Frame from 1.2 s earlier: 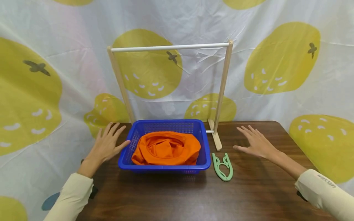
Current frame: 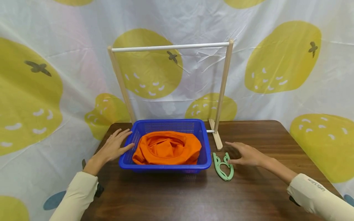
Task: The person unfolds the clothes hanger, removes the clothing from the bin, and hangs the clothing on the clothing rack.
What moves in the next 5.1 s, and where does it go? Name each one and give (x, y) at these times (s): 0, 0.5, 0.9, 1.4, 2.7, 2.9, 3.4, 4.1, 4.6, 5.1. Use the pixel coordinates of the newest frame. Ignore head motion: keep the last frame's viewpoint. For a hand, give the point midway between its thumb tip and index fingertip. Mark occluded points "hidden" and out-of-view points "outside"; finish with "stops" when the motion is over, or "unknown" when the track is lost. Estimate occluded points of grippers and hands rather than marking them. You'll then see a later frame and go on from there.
green folding clothes hanger: (224, 171) (224, 171) (224, 171) (224, 170) (225, 163) (226, 159) (224, 147) (211, 138) (199, 131) (187, 130)
left hand: (138, 137) (136, 137) (136, 137) (136, 136) (136, 136) (136, 136) (136, 137) (138, 135) (143, 130) (153, 124)
right hand: (226, 150) (224, 153) (224, 155) (225, 156) (226, 146) (227, 141) (227, 131) (215, 123) (205, 116) (191, 115)

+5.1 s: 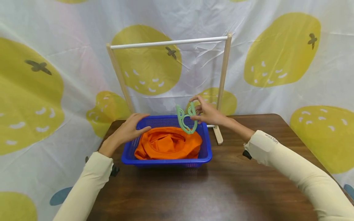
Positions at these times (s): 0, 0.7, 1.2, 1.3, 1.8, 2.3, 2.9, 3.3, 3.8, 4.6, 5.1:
green folding clothes hanger: (187, 126) (173, 128) (171, 131) (171, 131) (172, 128) (175, 125) (176, 118) (174, 118) (172, 116) (170, 111) (169, 109)
left hand: (154, 121) (164, 114) (166, 114) (166, 115) (162, 115) (155, 121) (152, 125) (156, 121) (159, 120) (157, 116) (157, 116)
right hand: (191, 111) (178, 111) (175, 114) (175, 115) (178, 112) (184, 108) (189, 101) (189, 100) (187, 98) (190, 104) (191, 113)

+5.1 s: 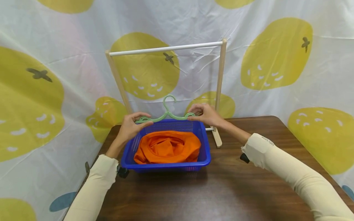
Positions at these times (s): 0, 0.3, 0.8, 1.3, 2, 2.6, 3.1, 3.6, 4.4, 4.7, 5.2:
green folding clothes hanger: (168, 113) (169, 112) (170, 113) (173, 115) (175, 117) (174, 118) (172, 118) (172, 118) (172, 120) (175, 119) (174, 117)
left hand: (155, 120) (157, 120) (158, 121) (161, 122) (162, 121) (161, 119) (168, 119) (167, 115) (153, 109) (143, 108) (131, 118)
right hand: (189, 116) (188, 119) (183, 119) (175, 116) (176, 117) (176, 117) (174, 119) (174, 118) (175, 120) (177, 119) (177, 117)

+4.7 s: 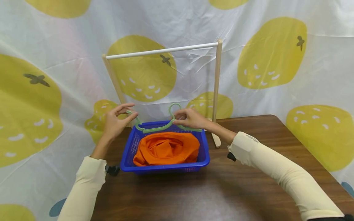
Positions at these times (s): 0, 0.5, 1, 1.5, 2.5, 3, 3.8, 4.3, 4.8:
green folding clothes hanger: (173, 120) (172, 118) (171, 118) (168, 118) (170, 116) (164, 118) (161, 120) stops
left hand: (140, 110) (129, 120) (132, 127) (146, 130) (151, 127) (163, 122) stops
right hand: (175, 120) (175, 118) (173, 118) (170, 118) (184, 121) (178, 123) (180, 123) (178, 121) (170, 119)

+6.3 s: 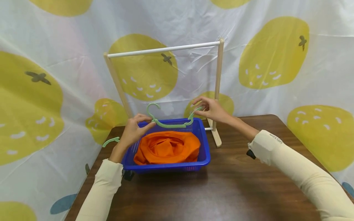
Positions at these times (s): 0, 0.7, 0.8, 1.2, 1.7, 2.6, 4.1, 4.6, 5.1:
green folding clothes hanger: (155, 120) (153, 120) (153, 120) (154, 120) (160, 118) (169, 114) (193, 117) (197, 120) (196, 119)
left hand: (158, 122) (156, 122) (156, 122) (157, 123) (162, 121) (148, 128) (149, 136) (150, 138) (152, 131)
right hand: (195, 109) (200, 117) (201, 119) (198, 120) (188, 123) (193, 119) (195, 117) stops

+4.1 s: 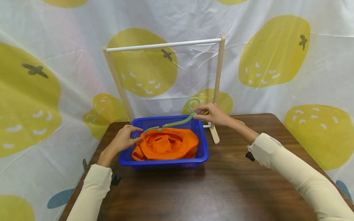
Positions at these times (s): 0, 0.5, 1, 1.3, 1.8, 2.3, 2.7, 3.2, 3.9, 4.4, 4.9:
green folding clothes hanger: (192, 115) (196, 117) (195, 116) (194, 115) (185, 114) (182, 114) (180, 113) (183, 112) (176, 115) (181, 113) (173, 114)
left hand: (148, 133) (148, 135) (151, 128) (153, 128) (159, 124) (163, 120) (164, 118) (153, 121) (163, 120) (150, 120) (162, 119)
right hand: (195, 114) (198, 117) (196, 116) (195, 115) (188, 115) (184, 115) (182, 114) (184, 113) (179, 116) (182, 114) (175, 115)

